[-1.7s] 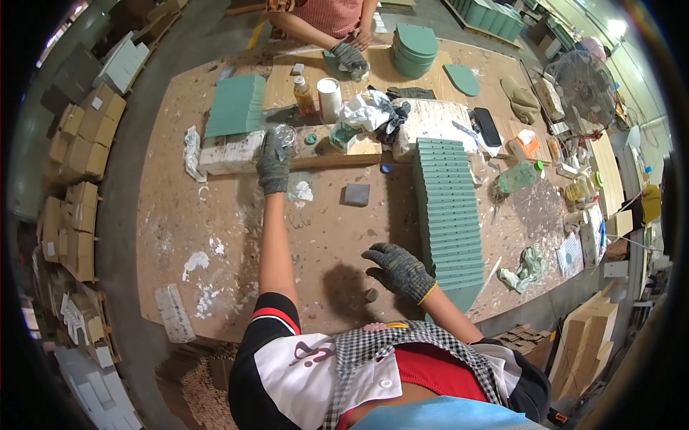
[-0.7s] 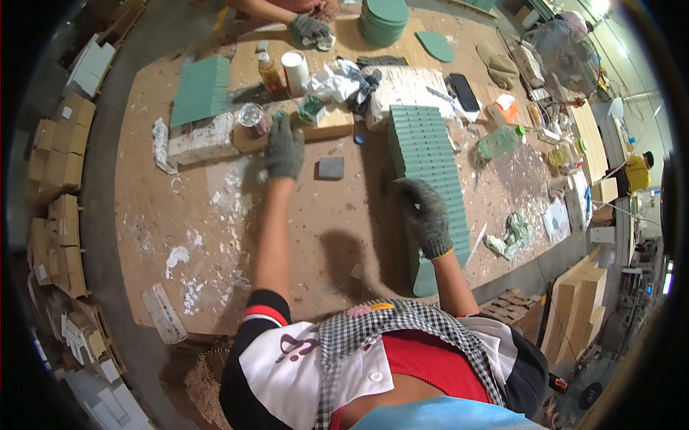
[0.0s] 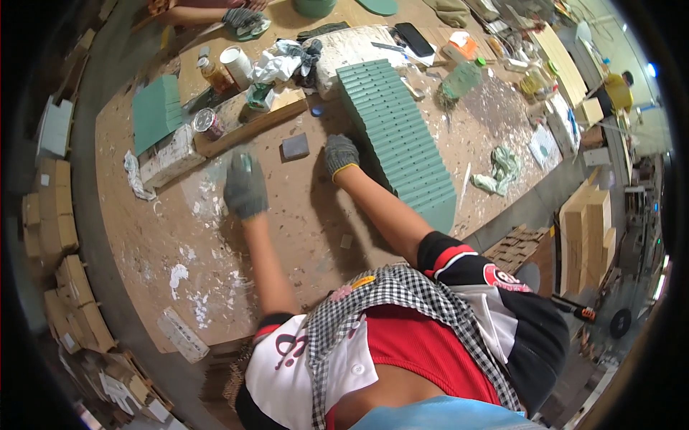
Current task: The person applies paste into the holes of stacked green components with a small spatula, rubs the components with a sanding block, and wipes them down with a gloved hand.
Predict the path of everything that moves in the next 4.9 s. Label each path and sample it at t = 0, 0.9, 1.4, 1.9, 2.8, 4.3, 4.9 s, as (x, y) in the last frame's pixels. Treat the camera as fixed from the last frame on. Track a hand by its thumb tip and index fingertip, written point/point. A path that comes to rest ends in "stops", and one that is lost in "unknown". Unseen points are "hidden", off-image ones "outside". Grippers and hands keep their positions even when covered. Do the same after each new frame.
small cap of teal paste: (244, 159) (283, 310) (284, 324) (288, 339) (308, 346) (324, 318) (338, 302)
small metal spatula: hidden hidden hidden hidden (299, 292) (336, 305) (352, 288)
left hand: (254, 161)/(237, 153) (291, 307)/(273, 301) (293, 318)/(275, 315) (295, 332)/(278, 332) (314, 340)/(297, 343) (331, 310)/(302, 312) (341, 296)/(313, 294)
right hand: (330, 146)/(331, 146) (324, 143)/(324, 141) (279, 280)/(279, 271) (303, 304)/(286, 287) (328, 299)/(310, 292) (362, 292)/(340, 297) (376, 281)/(354, 281)

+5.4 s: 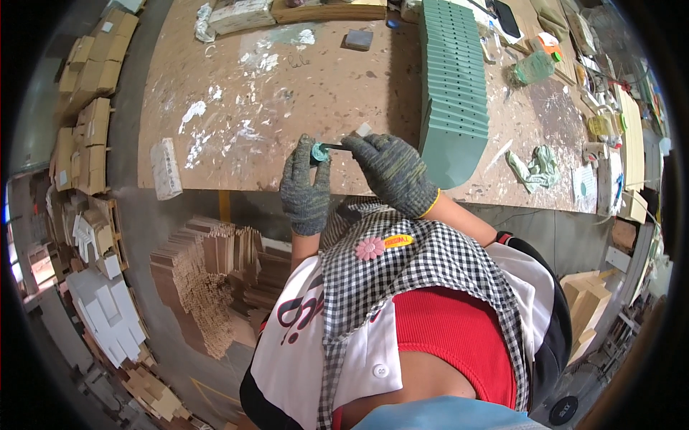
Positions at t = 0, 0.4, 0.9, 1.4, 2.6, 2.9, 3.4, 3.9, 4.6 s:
small cap of teal paste: (320, 153) (326, 138) (345, 134) (339, 152) (338, 166) stops
small metal spatula: (336, 147) (347, 141) (371, 134) (448, 154) (453, 90) stops
left hand: (325, 161)/(305, 137) (327, 148)/(314, 122) (348, 144)/(334, 116) (348, 157)/(322, 140) (348, 165)/(321, 163) stops
right hand: (361, 169)/(350, 143) (363, 153)/(356, 134) (388, 145)/(382, 128) (463, 156)/(448, 160) (461, 86)/(459, 84) stops

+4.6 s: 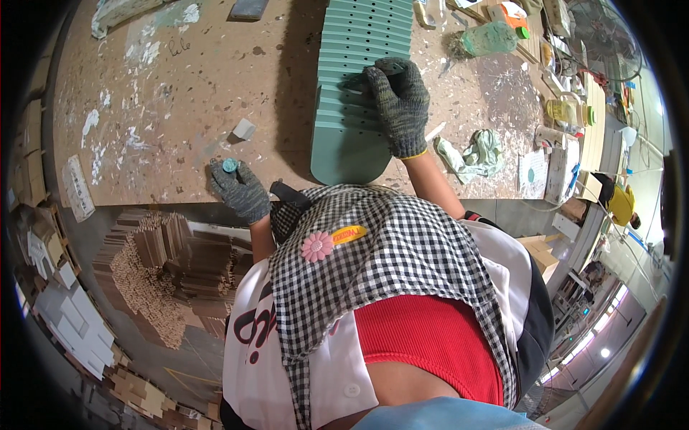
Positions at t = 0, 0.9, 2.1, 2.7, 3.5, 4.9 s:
small metal spatula: (362, 75) (359, 77) (361, 78) (333, 77) (329, 76) outside
right hand: (372, 74)/(379, 66) (370, 77)/(375, 69) (372, 80)/(377, 72) (345, 69)/(350, 60) (339, 73)/(345, 60) outside

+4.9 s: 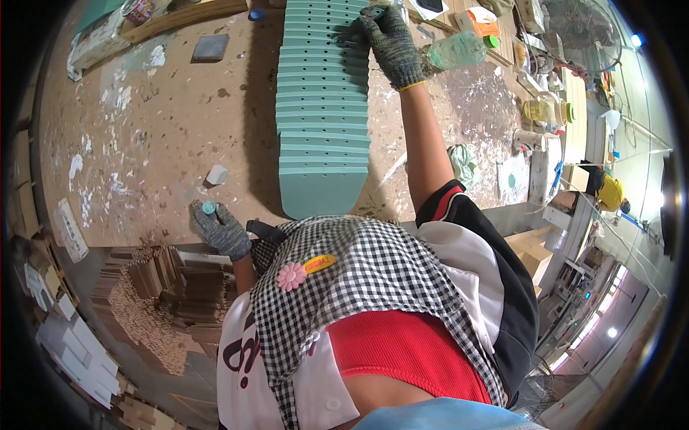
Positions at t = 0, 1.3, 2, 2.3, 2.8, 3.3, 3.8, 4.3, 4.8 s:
small metal spatula: (355, 24) (357, 26) (361, 26) (361, 26) (392, 17) stops
right hand: (360, 20)/(362, 20) (362, 21)/(365, 21) (371, 14)/(372, 19) (368, 17)/(370, 20) (412, 14)/(412, 17) (401, 14)/(406, 16) stops

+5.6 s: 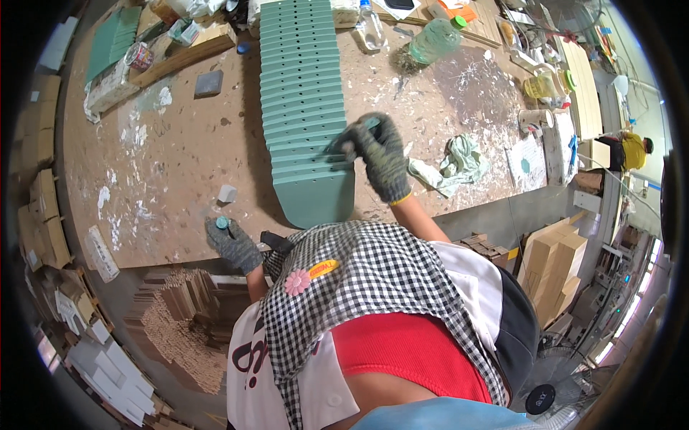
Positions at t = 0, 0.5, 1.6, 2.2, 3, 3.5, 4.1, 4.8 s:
small cap of teal paste: (222, 223) (274, 189) (298, 185) (294, 184) (291, 183) stops
small metal spatula: (338, 143) (329, 193) (315, 190) (308, 188) (306, 184) stops
left hand: (231, 221)/(209, 219) (279, 198)/(254, 175) (304, 198)/(273, 168) (299, 197)/(267, 167) (290, 199)/(264, 167) (292, 197)/(271, 166) (290, 198)/(266, 167) (291, 198)/(259, 165)
right hand: (358, 126)/(360, 121) (341, 202)/(341, 190) (327, 220)/(326, 210) (330, 203)/(323, 199) (325, 209)/(320, 195) (328, 200)/(332, 186) (328, 204)/(327, 189) (326, 199)/(333, 184)

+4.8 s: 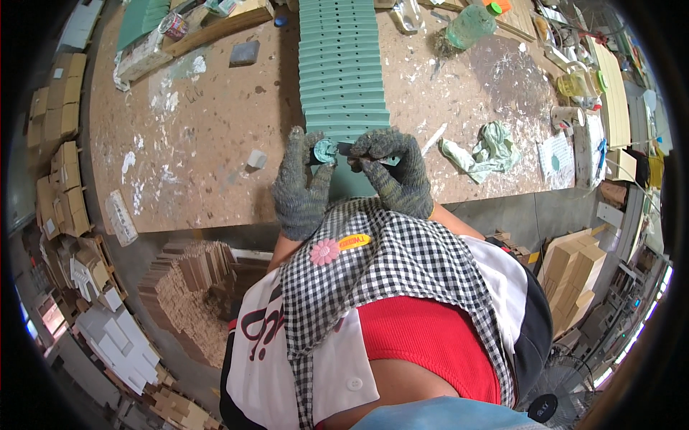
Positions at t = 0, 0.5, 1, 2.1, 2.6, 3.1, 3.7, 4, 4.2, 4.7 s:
small cap of teal paste: (325, 150) (256, 181) (242, 198) (244, 203) stops
small metal spatula: (346, 147) (384, 66) outside outside outside outside outside outside outside outside
left hand: (325, 167)/(296, 130) (269, 179)/(248, 173) (247, 196)/(225, 203) (250, 199)/(229, 206) unknown
right hand: (364, 167)/(372, 153) (379, 76)/(385, 64) outside outside outside outside outside outside outside outside

